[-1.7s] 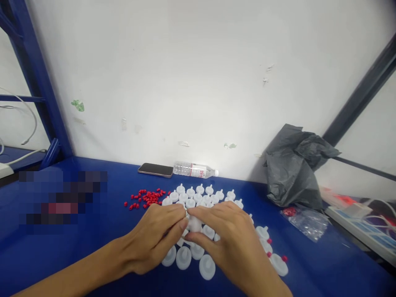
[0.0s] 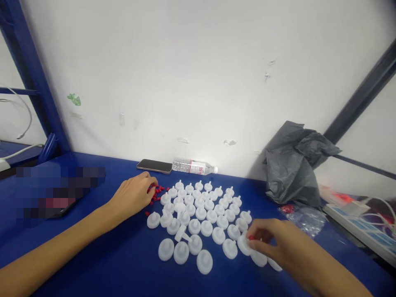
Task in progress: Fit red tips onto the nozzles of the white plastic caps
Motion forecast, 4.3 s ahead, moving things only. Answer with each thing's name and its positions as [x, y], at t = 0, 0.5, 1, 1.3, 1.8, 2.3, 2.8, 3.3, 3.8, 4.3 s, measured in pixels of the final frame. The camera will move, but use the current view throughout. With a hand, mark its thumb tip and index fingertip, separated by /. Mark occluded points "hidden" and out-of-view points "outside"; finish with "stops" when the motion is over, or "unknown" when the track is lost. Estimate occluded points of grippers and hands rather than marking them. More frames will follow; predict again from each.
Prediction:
white plastic nozzle cap: [244, 244] [220, 222] [196, 232] [198, 226] [260, 229] [245, 256] stops
white plastic nozzle cap: [248, 239] [248, 239] [248, 239] [248, 239] [248, 239] [248, 237] [247, 236] [256, 241] [246, 234] [248, 233]
small red tip: [251, 238] [210, 218] [185, 226] hidden hidden hidden hidden hidden hidden hidden
small red tip: [253, 234] [253, 234] [253, 234] [253, 234] [253, 234] [252, 232] [251, 230] [250, 228] [244, 228] [238, 228]
left hand: [153, 186]/[156, 187] [166, 192]/[174, 187] [181, 232]/[182, 235] [187, 225]/[179, 242] [152, 167]/[150, 176] [151, 178]/[153, 180] [151, 181]/[154, 181] [157, 179]/[161, 180] [161, 184]/[164, 188] [162, 187]/[166, 190]
right hand: [251, 241]/[250, 246] [212, 225]/[213, 220] [179, 239]/[183, 207] [181, 230]/[188, 210] [254, 217]/[257, 219] [248, 243]/[245, 243] [254, 230]/[254, 236] [253, 234]/[255, 233] [254, 233]/[250, 229] [250, 231]/[248, 232]

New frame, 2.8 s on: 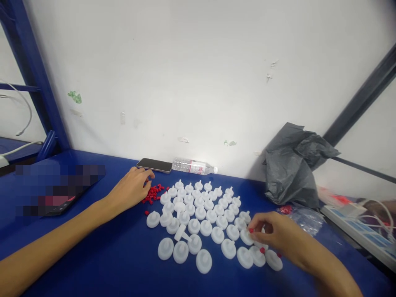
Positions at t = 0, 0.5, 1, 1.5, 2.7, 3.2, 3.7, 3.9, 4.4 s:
white plastic nozzle cap: [247, 236] [255, 241] [245, 233] [248, 233] [246, 244] [247, 237] [213, 206] [193, 214] [193, 215]
small red tip: [251, 230] [250, 228] [244, 228] [238, 227] [234, 244] [235, 236] [202, 203] hidden hidden
left hand: [151, 180]/[154, 180] [158, 178]/[162, 179] [162, 183]/[165, 187] [163, 186]/[166, 189] [167, 193]/[173, 195] [168, 194]/[175, 195] [179, 210]/[188, 199] [182, 214]/[188, 211] [181, 213]/[183, 217]
right hand: [253, 230]/[253, 236] [253, 234]/[254, 233] [253, 233]/[249, 229] [249, 231]/[248, 232] [249, 243]/[243, 233] [252, 242]/[246, 233] [215, 212]/[215, 203] [196, 223]/[193, 212] [191, 223]/[190, 208]

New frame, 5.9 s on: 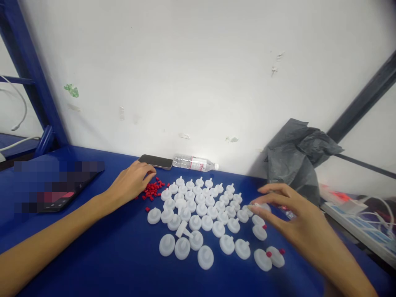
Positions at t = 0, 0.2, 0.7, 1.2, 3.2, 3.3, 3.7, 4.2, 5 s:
white plastic nozzle cap: [261, 210] [254, 234] [246, 237] stops
white plastic nozzle cap: [259, 233] [259, 232] [258, 232] [259, 218] [274, 208] [279, 224] [259, 230] [256, 230] [256, 230]
white plastic nozzle cap: [275, 257] [275, 257] [275, 257] [275, 257] [275, 257] [275, 257] [275, 257] [272, 249] [197, 236]
small red tip: [265, 227] [265, 227] [265, 226] [270, 213] hidden hidden hidden hidden hidden
small red tip: [282, 252] [282, 252] [282, 252] [282, 252] [282, 252] [282, 252] [282, 252] [276, 241] hidden
left hand: [156, 173]/[156, 175] [154, 175]/[154, 178] [153, 178]/[153, 182] [154, 175]/[154, 180] [154, 173]/[158, 175] [155, 175]/[156, 176] [154, 175]/[154, 179] [151, 173]/[153, 178] [186, 235]/[187, 236]
right hand: [255, 207]/[255, 207] [249, 225]/[249, 230] [264, 230]/[262, 225] [263, 213]/[267, 217] [263, 205]/[265, 201] [271, 216]/[273, 219] [268, 229]/[266, 226] [270, 243]/[274, 248] [182, 252]/[185, 211]

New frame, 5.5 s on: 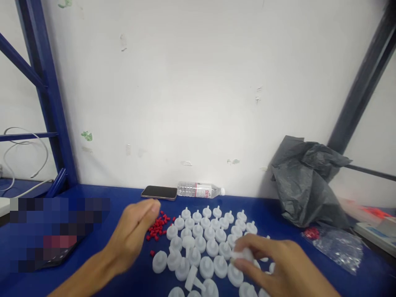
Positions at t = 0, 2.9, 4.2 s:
white plastic nozzle cap: [243, 257] outside outside
white plastic nozzle cap: hidden [306, 274] [298, 292]
left hand: [161, 206]/[152, 229] [162, 200]/[155, 210] [143, 194]/[151, 202]
right hand: [234, 258]/[232, 255] [296, 271]/[299, 272] [292, 240]/[287, 238]

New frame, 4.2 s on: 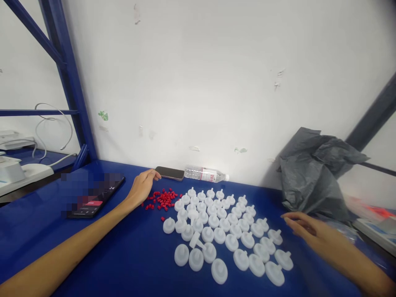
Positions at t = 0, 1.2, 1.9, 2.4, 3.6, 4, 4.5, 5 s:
white plastic nozzle cap: [275, 237] [275, 237] [275, 237] [275, 236] [212, 231] [214, 230] [215, 223] [205, 232]
left hand: [154, 171]/[160, 179] [155, 175]/[160, 182] [156, 177]/[154, 185] unknown
right hand: [287, 222]/[282, 220] [281, 226]/[271, 225] [279, 228]/[270, 226] [280, 238]/[271, 230] [205, 238]/[207, 198] [208, 237]/[208, 194] [209, 233]/[205, 200] [205, 236]/[199, 235]

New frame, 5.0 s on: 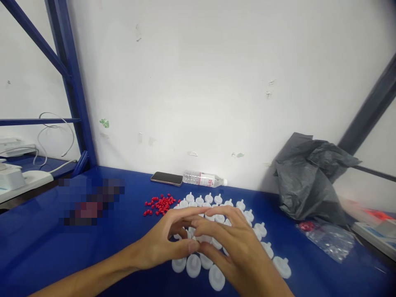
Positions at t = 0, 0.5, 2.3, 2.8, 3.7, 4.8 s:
white plastic nozzle cap: [282, 267] [282, 267] hidden [266, 223] [207, 237] [206, 234]
white plastic nozzle cap: [201, 236] hidden [279, 240] stops
left hand: [202, 248]/[209, 220] [202, 257]/[203, 251] [149, 201]/[148, 201] [154, 195]/[153, 199] [191, 230]/[205, 224] [191, 229]/[196, 231]
right hand: [201, 240]/[195, 238] [193, 244]/[190, 247] unknown

